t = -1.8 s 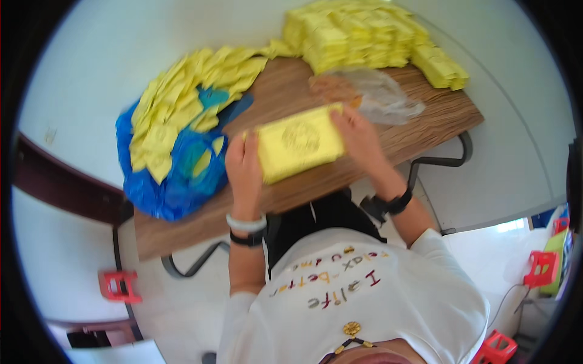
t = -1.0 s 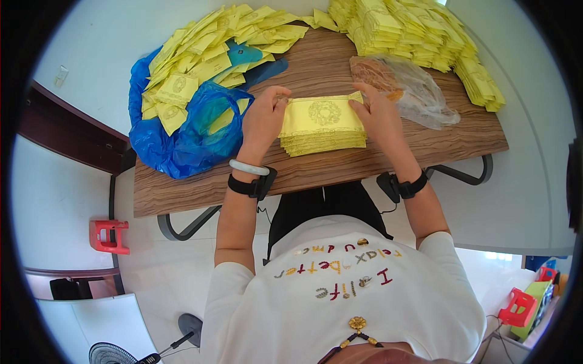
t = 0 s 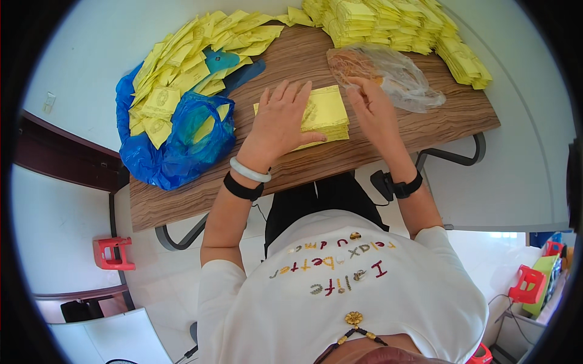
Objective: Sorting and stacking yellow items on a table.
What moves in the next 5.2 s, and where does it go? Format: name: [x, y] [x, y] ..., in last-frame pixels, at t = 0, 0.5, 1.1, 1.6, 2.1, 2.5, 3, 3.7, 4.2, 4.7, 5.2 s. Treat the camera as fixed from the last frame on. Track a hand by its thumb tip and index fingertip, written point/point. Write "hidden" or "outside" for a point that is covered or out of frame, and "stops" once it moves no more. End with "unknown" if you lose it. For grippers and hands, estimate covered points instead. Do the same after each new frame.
stack of yellow packets: [323, 116] [321, 121] [321, 121] [304, 118] stops
yellow printed packet: hidden hidden hidden hidden hidden hidden hidden [225, 35] [304, 62] [302, 68] [306, 69]
yellow printed packet: hidden hidden hidden hidden hidden hidden hidden [223, 42] [294, 87] stops
left hand: [321, 134]/[308, 82] [314, 140]/[310, 90] [315, 142]/[309, 100] [315, 146]/[311, 85] [302, 128]/[296, 70] [234, 90]/[230, 68] [199, 67]/[196, 62] [205, 32]/[193, 41] [256, 66]/[257, 59] [269, 86]/[269, 74] [295, 78]/[289, 60]
right hand: [350, 91]/[353, 80] [337, 107]/[341, 89] [342, 108]/[340, 95] [376, 119]/[372, 106] [376, 125]/[370, 115] [374, 128]/[368, 122] [372, 132]/[367, 130] [368, 132]/[365, 129] stops

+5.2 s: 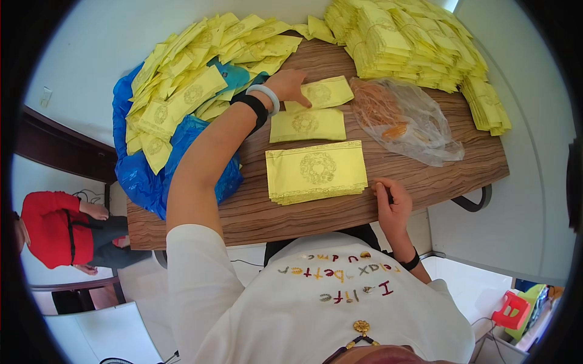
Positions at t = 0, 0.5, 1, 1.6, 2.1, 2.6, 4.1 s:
yellow printed packet: [322, 94] [324, 70] [380, 180] [426, 210] [426, 190] [393, 179] [316, 162]
left hand: [308, 104]/[303, 81] [312, 70]/[305, 66] [359, 199]/[350, 177] [417, 223]/[410, 216] [404, 204]/[404, 192] [355, 174]/[355, 148] [265, 157]/[264, 141]
right hand: [380, 185]/[378, 182] [380, 184]/[378, 180] [433, 169]/[428, 150] [436, 213]/[436, 206] [445, 186]/[441, 178] [428, 177]/[428, 164] [366, 138]/[368, 125]

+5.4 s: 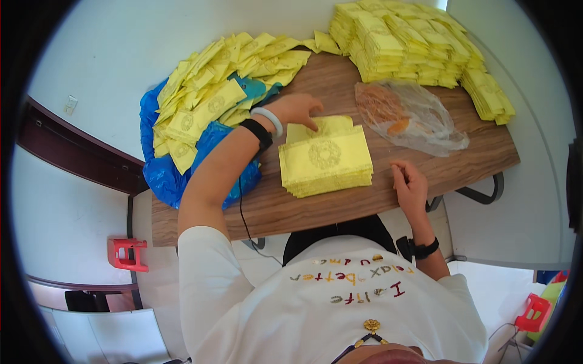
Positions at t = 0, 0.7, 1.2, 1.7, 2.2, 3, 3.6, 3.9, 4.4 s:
stack of yellow packets: [326, 163] [326, 163] [326, 163] [325, 161] [325, 163] [338, 157] [335, 163] stops
yellow printed packet: [321, 126] [313, 108] [290, 103] stops
left hand: [316, 128]/[319, 110] [310, 101]/[309, 95] [290, 92]/[289, 77] [331, 148]/[330, 127] [329, 159]/[324, 151] [328, 181]/[320, 128] [327, 180]/[319, 142] [323, 179]/[315, 148] [323, 178]/[318, 147]
right hand: [395, 168]/[393, 164] [395, 171]/[394, 167] [396, 170]/[395, 166] [390, 187]/[386, 179] [337, 224]/[333, 200] [346, 205]/[346, 182] [360, 128]/[346, 121] [343, 176]/[347, 129] [346, 179]/[352, 122]

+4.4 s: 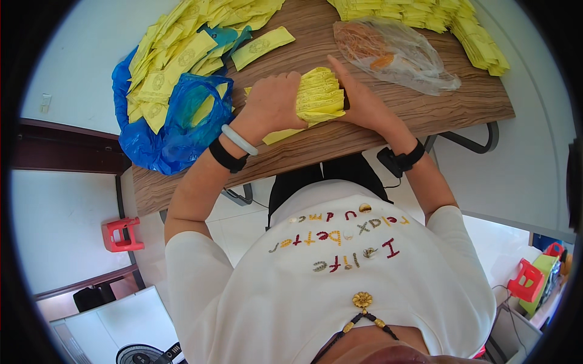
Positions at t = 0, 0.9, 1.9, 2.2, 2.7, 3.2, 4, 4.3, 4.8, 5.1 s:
stack of yellow packets: [314, 98] [274, 87] [288, 116] [281, 116] [286, 116] [288, 108] [281, 111] stops
left hand: [302, 116]/[294, 84] [250, 85]/[274, 74] [248, 126]/[285, 105] [239, 128]/[279, 105] [254, 129]/[286, 108] [253, 118]/[286, 98] [241, 122]/[278, 98] stops
right hand: [328, 116]/[330, 55] [334, 81]/[324, 70] [300, 89]/[293, 76] [292, 87]/[284, 73] [302, 71]/[290, 62] [301, 71]/[292, 53] [288, 81]/[282, 62] [287, 82]/[280, 61] [288, 86]/[284, 67] [291, 84]/[285, 64]

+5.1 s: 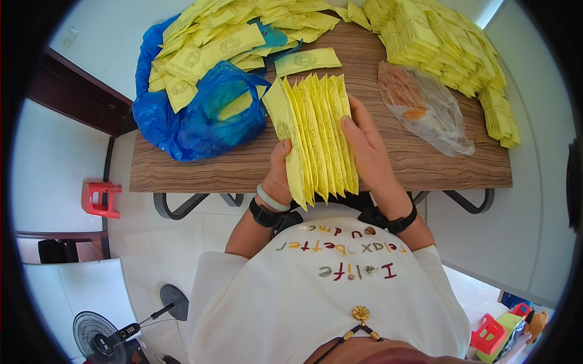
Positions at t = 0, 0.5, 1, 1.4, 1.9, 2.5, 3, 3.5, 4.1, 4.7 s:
stack of yellow packets: [314, 138] [308, 136] [306, 137] [308, 139] [307, 138] [308, 139] [306, 136] [299, 140] [290, 148] [292, 147]
left hand: [279, 140]/[314, 124] [271, 134]/[307, 118] [268, 136]/[309, 119] unknown
right hand: [342, 118]/[338, 95] [350, 115]/[334, 97] [335, 123]/[329, 101] [333, 125]/[329, 101] [334, 126]/[328, 102] [336, 128]/[330, 104] [347, 123]/[339, 104] [373, 123]/[365, 110] [371, 139]/[366, 127] [370, 139]/[363, 131]

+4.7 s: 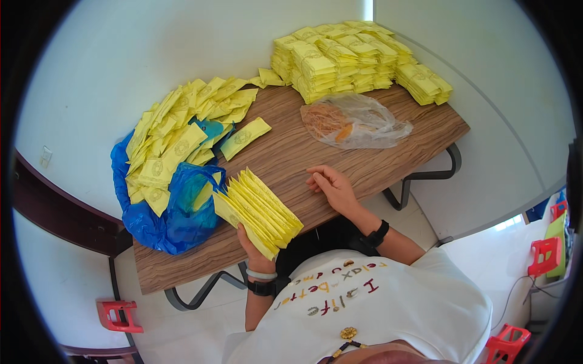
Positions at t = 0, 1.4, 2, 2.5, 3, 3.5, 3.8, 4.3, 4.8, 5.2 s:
stack of yellow packets: [259, 211] [267, 203] [275, 197] [275, 199] [272, 198] [273, 206] [271, 211] stops
left hand: [235, 223]/[249, 204] [242, 212]/[259, 196] [255, 204]/[269, 188] [259, 209]/[266, 188] [253, 217]/[258, 187] [244, 218]/[267, 196] [245, 222]/[272, 200] [245, 222]/[274, 200] stops
right hand: [316, 174]/[308, 171] [325, 155]/[314, 158] [400, 116]/[383, 106] [432, 116]/[415, 100] [331, 149]/[318, 142] [282, 174]/[273, 170] [279, 174]/[270, 173] [278, 179]/[269, 177] unknown

